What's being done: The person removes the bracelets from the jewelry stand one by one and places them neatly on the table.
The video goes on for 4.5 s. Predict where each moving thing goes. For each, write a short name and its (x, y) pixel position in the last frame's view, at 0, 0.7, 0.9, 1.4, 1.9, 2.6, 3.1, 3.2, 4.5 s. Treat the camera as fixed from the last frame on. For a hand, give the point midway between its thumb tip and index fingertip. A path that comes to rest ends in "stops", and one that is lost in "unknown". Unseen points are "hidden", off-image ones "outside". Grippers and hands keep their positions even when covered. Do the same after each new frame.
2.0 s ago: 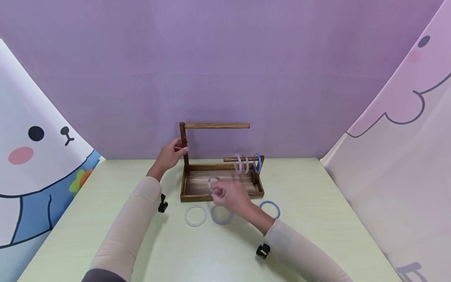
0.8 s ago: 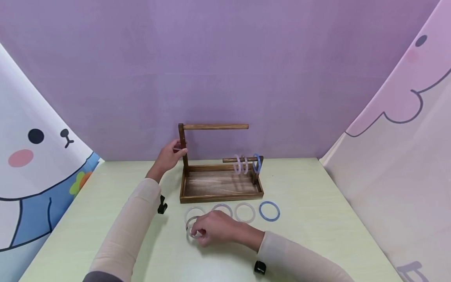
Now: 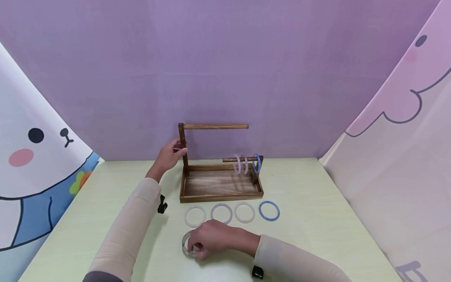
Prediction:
right hand: (194, 254) (196, 255) (196, 257) (197, 259) (198, 258) (193, 241) (194, 225) (195, 221) (221, 180)

